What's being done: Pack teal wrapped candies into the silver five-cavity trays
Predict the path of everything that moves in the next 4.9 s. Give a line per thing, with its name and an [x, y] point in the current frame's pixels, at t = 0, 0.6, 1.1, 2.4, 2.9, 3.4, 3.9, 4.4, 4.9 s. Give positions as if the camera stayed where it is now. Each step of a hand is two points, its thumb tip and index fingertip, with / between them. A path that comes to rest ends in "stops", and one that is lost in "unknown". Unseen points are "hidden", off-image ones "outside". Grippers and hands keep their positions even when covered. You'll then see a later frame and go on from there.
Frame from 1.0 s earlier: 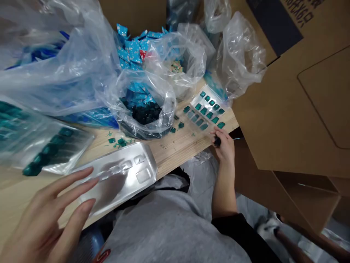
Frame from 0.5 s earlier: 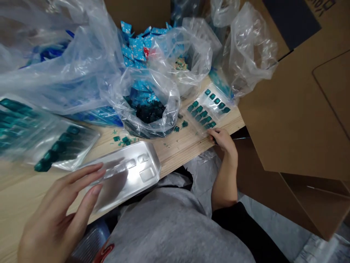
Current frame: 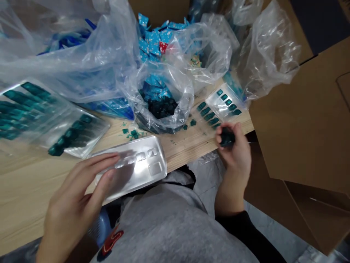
handful of teal candies: [227, 137] [135, 158] [130, 165] [152, 150] [152, 151] [128, 165] [132, 169] [134, 175] [126, 173]
teal candy: hidden hidden hidden [56, 183] [94, 168] [89, 169] [82, 169] hidden hidden
teal candy: hidden hidden hidden hidden hidden hidden [115, 180] [112, 168] [105, 166]
left hand: [115, 172]/[123, 162] [126, 166]/[119, 148] [113, 169]/[111, 157] [45, 188]/[56, 175] [97, 172]/[96, 164] [102, 180]/[94, 163] [111, 181]/[112, 174] [112, 176]/[106, 166] [108, 171]/[102, 162]
right hand: [230, 120]/[217, 128] [130, 164]/[118, 143] [121, 172]/[97, 153] [143, 152]/[141, 147] [144, 154]/[140, 149] [114, 174]/[114, 165] [113, 176]/[113, 173] [119, 172]/[108, 177] [112, 168]/[104, 174]

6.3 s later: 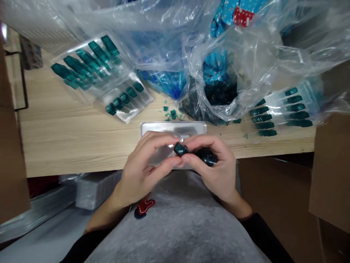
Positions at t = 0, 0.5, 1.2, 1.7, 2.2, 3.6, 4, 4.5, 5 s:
handful of teal candies: [205, 156] [202, 162] [196, 160] [238, 145] [232, 141] [215, 155] [212, 158] [210, 165] [209, 165]
teal candy: [180, 149] [170, 151] [173, 149] [169, 139] [176, 140] hidden hidden hidden [173, 141]
left hand: [175, 156]/[179, 142] [167, 156]/[175, 140] [168, 154]/[167, 141] [162, 145]/[173, 137] [173, 146]/[180, 140] [196, 157]/[209, 143] [191, 161]/[207, 145] [190, 162]/[199, 160] [189, 162]/[201, 165]
right hand: [178, 154]/[185, 150] [178, 156]/[174, 159] [168, 160]/[175, 157] [218, 136]/[215, 135] [226, 129]/[220, 134] [200, 157]/[201, 140] [199, 159]/[200, 137] [200, 167]/[207, 160] [204, 162]/[215, 160]

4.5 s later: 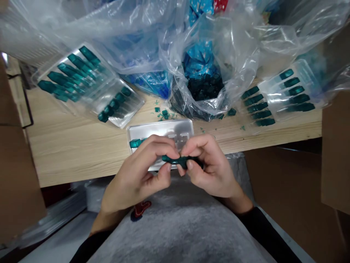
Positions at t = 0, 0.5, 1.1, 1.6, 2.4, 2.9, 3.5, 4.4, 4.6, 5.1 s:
handful of teal candies: [190, 162] [189, 163] [275, 131] [192, 156] [189, 162] [187, 159] [183, 156] [198, 156] [207, 152] hidden
teal candy: [170, 159] [173, 165] [132, 169] [163, 155] [167, 169] [169, 140] stops
teal candy: hidden hidden hidden hidden hidden hidden hidden [169, 158] [181, 148] [180, 137]
left hand: [171, 161]/[179, 158] [169, 161]/[178, 163] [136, 161]/[142, 163] [162, 160]/[168, 148] [157, 161]/[168, 161] unknown
right hand: [183, 165]/[183, 158] [188, 160]/[193, 157] [251, 125]/[266, 139] [168, 158]/[167, 152] [164, 172]/[162, 160] [182, 147]/[168, 143] [167, 163]/[155, 129] [174, 161]/[174, 155] [188, 148]/[185, 143] [192, 145]/[178, 141]

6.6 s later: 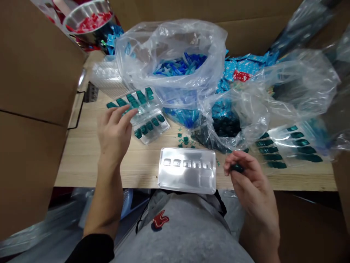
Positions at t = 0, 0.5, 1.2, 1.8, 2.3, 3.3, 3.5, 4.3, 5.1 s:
handful of teal candies: [236, 168] [222, 163] [202, 174] [197, 176] hidden hidden hidden hidden hidden
teal candy: hidden hidden hidden hidden [175, 160] [176, 166] [180, 166] [164, 165] [166, 163]
left hand: [126, 121]/[137, 110] [132, 117]/[138, 111] [191, 177]/[201, 167] [195, 179]/[203, 167] [174, 164]/[174, 153] [174, 171]/[172, 162] [183, 178]/[179, 166] [164, 167]/[166, 160] [154, 158]/[156, 150]
right hand: [231, 169]/[234, 153] [221, 165]/[220, 156] [206, 177]/[213, 172] [201, 175]/[200, 174] [192, 139]/[185, 137] [180, 171]/[177, 170] [181, 170]/[181, 174] [211, 127]/[207, 124] [220, 121]/[226, 119]

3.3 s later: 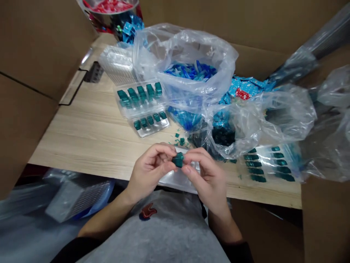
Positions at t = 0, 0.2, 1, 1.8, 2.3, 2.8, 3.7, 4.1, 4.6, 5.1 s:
teal candy: [178, 159] [182, 160] [162, 158] [164, 157] stops
small bunch of teal candies: hidden hidden hidden [218, 130] [202, 154] [212, 160] [209, 169] [216, 161] [213, 163] [205, 167]
teal candy: hidden hidden hidden hidden hidden [186, 164] [181, 158] [175, 161] [170, 178] [168, 173]
left hand: [176, 163]/[175, 156] [183, 172]/[182, 160] [162, 161]/[165, 155] [154, 150]/[158, 143] [192, 160]/[200, 147] [190, 173]/[190, 160] [176, 164]/[182, 161] [169, 163]/[177, 162] [168, 180]/[169, 173] [169, 182]/[172, 172]
right hand: [181, 165]/[179, 163] [182, 164]/[181, 167] [209, 133]/[205, 130] [219, 129]/[224, 129] [210, 161]/[210, 147] [201, 164]/[207, 150] [199, 163]/[194, 159] [212, 163]/[213, 148] [208, 165]/[212, 157] [200, 168]/[200, 159]

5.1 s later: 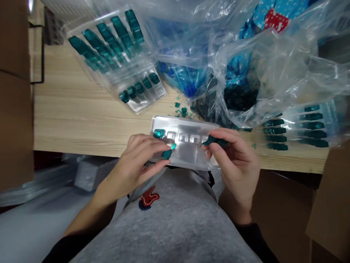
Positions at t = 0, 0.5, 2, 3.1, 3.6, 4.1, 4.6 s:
small bunch of teal candies: [216, 142] [215, 144] [214, 143] [263, 137] [252, 139] [242, 145] [200, 159]
teal candy: [168, 152] [174, 132] [170, 137] [178, 137] [178, 137] [178, 137] hidden
teal candy: hidden hidden hidden [169, 162] [183, 143] [182, 139] hidden
left hand: [170, 162]/[173, 151] [172, 136]/[173, 130] [172, 128]/[172, 130] [177, 155]/[177, 153] [180, 145]/[186, 139] [182, 143]/[185, 140] [189, 159]/[188, 155]
right hand: [209, 144]/[209, 132] [209, 146]/[209, 138] [209, 148]/[217, 135] [256, 140]/[250, 140] [250, 137]/[252, 135] [236, 143]/[238, 141] [191, 159]/[190, 155]

